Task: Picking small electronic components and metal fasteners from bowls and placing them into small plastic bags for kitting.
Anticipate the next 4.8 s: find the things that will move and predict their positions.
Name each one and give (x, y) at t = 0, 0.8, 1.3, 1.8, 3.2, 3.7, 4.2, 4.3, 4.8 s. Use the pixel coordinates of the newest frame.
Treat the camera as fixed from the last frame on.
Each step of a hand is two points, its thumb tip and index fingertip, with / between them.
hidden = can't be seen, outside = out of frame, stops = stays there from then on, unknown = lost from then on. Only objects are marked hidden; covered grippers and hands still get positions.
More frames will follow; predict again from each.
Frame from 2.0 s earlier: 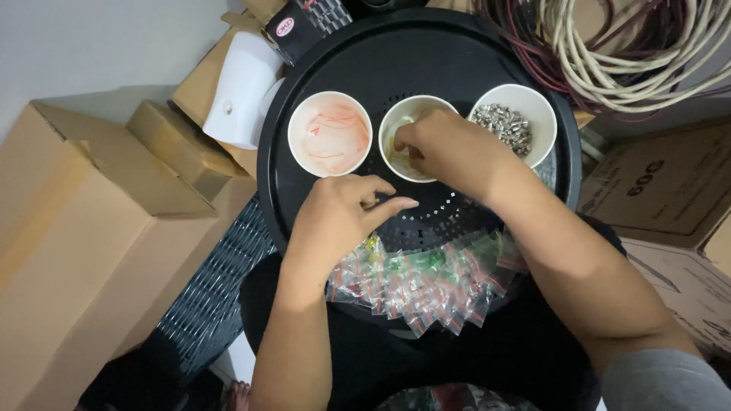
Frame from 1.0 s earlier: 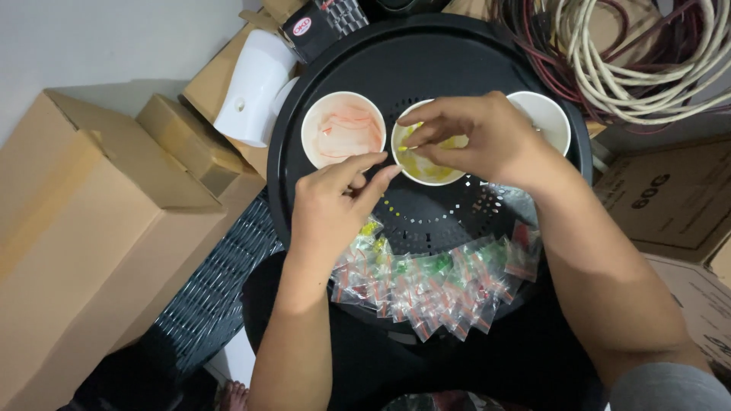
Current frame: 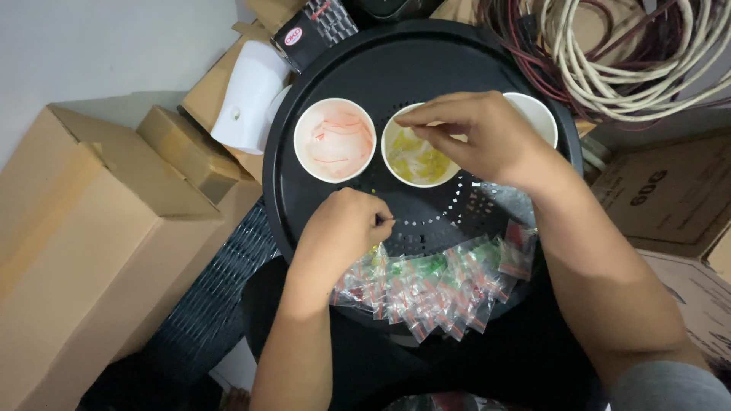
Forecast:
yellow LED: hidden (397, 166) (408, 219) (400, 222) (405, 222) (405, 222) hidden hidden hidden
yellow LED: hidden hidden hidden hidden hidden (394, 167) (409, 225) (409, 227) hidden
left hand: (388, 221)/(387, 225) (395, 176)/(387, 169) (404, 225)/(398, 227) (392, 226)/(383, 241) (402, 190)/(392, 187) (388, 171)/(384, 165) (403, 229)/(401, 230) (405, 227)/(403, 232) (434, 239)/(409, 230)
right hand: (421, 134)/(401, 119) (407, 157)/(400, 114) (434, 92)/(429, 79) (430, 103)/(430, 84) (425, 159)/(412, 139) (411, 172)/(397, 133) (420, 145)/(417, 112) (419, 147)/(416, 114) (425, 143)/(415, 118)

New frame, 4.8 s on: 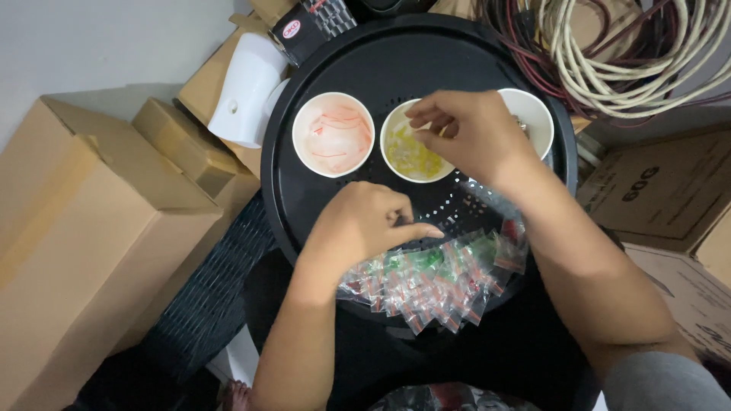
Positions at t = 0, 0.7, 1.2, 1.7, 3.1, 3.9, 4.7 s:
left hand: (432, 233)/(407, 224) (423, 220)/(399, 208) (403, 167)/(395, 157) (399, 163)/(395, 162) (416, 176)/(418, 168) (422, 213)/(417, 224) (353, 147)/(346, 142)
right hand: (424, 138)/(414, 113) (400, 154)/(391, 143) (419, 146)/(415, 124) (444, 138)/(443, 122) (443, 149)/(435, 145) (451, 139)/(445, 136) (436, 139)/(432, 134)

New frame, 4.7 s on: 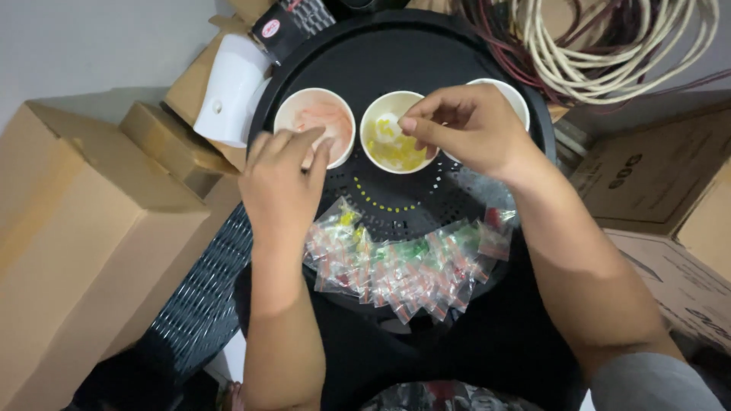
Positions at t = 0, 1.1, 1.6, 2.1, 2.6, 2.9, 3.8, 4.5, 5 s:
small clear zip bag: hidden (342, 156) (358, 167) (357, 159) (308, 164) (315, 172) (331, 172) (345, 171) (347, 168)
left hand: (330, 140)/(323, 135) (360, 185)/(331, 149) (370, 187)/(345, 156) (380, 176)/(347, 136) (329, 168)/(304, 143) (338, 178)/(292, 147) (360, 188)/(314, 147) (370, 187)/(329, 143) (364, 172)/(344, 161)
right hand: (408, 129)/(405, 125) (355, 188)/(344, 112) (367, 185)/(351, 138) (371, 190)/(366, 124) (355, 204)/(354, 191) (362, 194)/(363, 189) (372, 150)/(361, 145) (365, 176)/(355, 155) (370, 161)/(363, 157)

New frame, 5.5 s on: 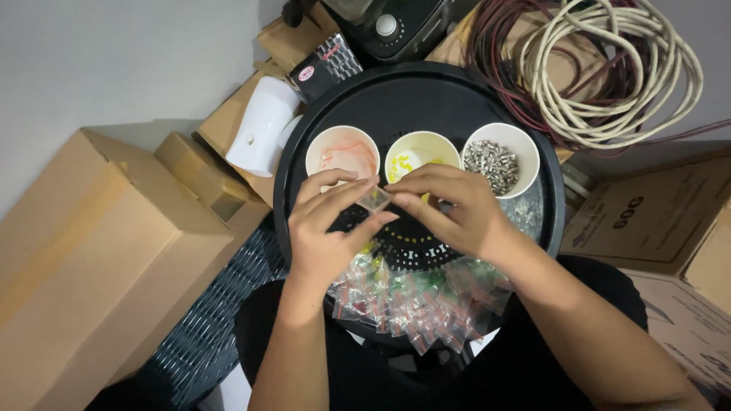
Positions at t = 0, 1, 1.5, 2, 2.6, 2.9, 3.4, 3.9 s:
small clear zip bag: (373, 199) (358, 202) (376, 201) (355, 189) (362, 195) (378, 204) (357, 188) (354, 187)
left hand: (398, 211)/(377, 185) (384, 211)/(362, 172) (398, 212)/(381, 178) (376, 198)/(354, 162) (386, 204)/(359, 170) (403, 219)/(381, 179) (370, 195)/(355, 156) (328, 188)/(361, 159)
right hand: (395, 194)/(386, 189) (409, 168)/(406, 156) (403, 195)/(385, 188) (386, 229)/(392, 229) (398, 195)/(400, 185) (403, 185)/(399, 175) (390, 217)/(383, 206) (389, 236)/(396, 237)

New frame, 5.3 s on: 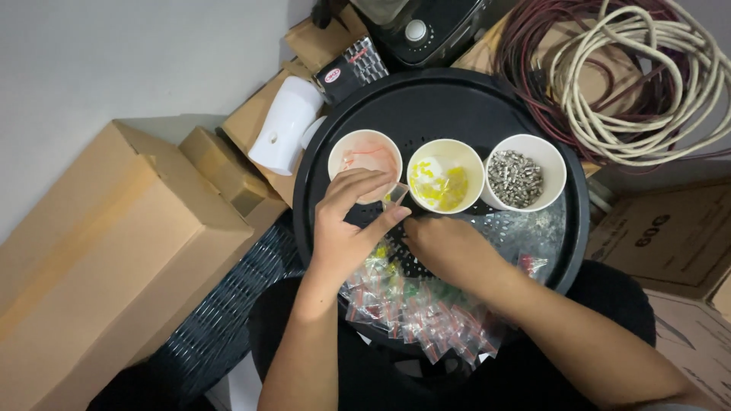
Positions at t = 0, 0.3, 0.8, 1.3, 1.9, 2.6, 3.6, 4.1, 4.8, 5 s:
small clear zip bag: (395, 196) (395, 197) (397, 201) (380, 196) (389, 191) (393, 191) (408, 202) (382, 202) (409, 199) (416, 204)
left hand: (406, 204)/(392, 171) (407, 204)/(393, 172) (414, 210)/(398, 174) (377, 189)/(377, 159) (403, 201)/(383, 165) (403, 197)/(391, 171) (428, 219)/(407, 182) (382, 197)/(342, 150) (428, 217)/(406, 184) (433, 221)/(410, 183)
right hand: (416, 237)/(413, 234) (412, 241)/(409, 231) (426, 190)/(419, 179) (418, 248)/(419, 240) (414, 204)/(409, 192) (425, 210)/(422, 213) (430, 190)/(425, 180) (433, 250)/(441, 249) (465, 183)/(464, 172) (443, 196)/(441, 187)

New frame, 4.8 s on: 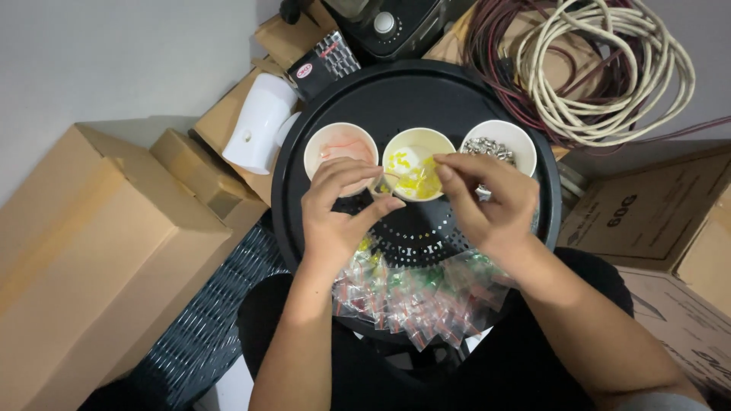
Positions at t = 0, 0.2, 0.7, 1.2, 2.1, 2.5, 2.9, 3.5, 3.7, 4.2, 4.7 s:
small clear zip bag: (385, 186) (391, 190) (364, 190) (376, 195) (376, 183) (377, 183) (398, 192) (399, 199) (403, 200) (390, 205) (374, 258)
left hand: (404, 203)/(380, 171) (409, 206)/(385, 170) (386, 194)/(360, 163) (398, 207)/(374, 174) (380, 182)/(356, 142) (397, 193)/(358, 148) (416, 208)/(392, 162) (406, 206)/(386, 174) (406, 202)/(387, 181) (404, 217)/(382, 187) (376, 206)/(362, 186)
right hand: (438, 166)/(436, 155) (418, 181)/(414, 171) (423, 240)/(424, 232) (419, 199)/(410, 194) (430, 242)/(433, 239) (420, 234)/(416, 231) (436, 177)/(434, 163) (416, 195)/(408, 189) (417, 195)/(409, 190) (404, 203)/(395, 195) (389, 263)/(385, 256)

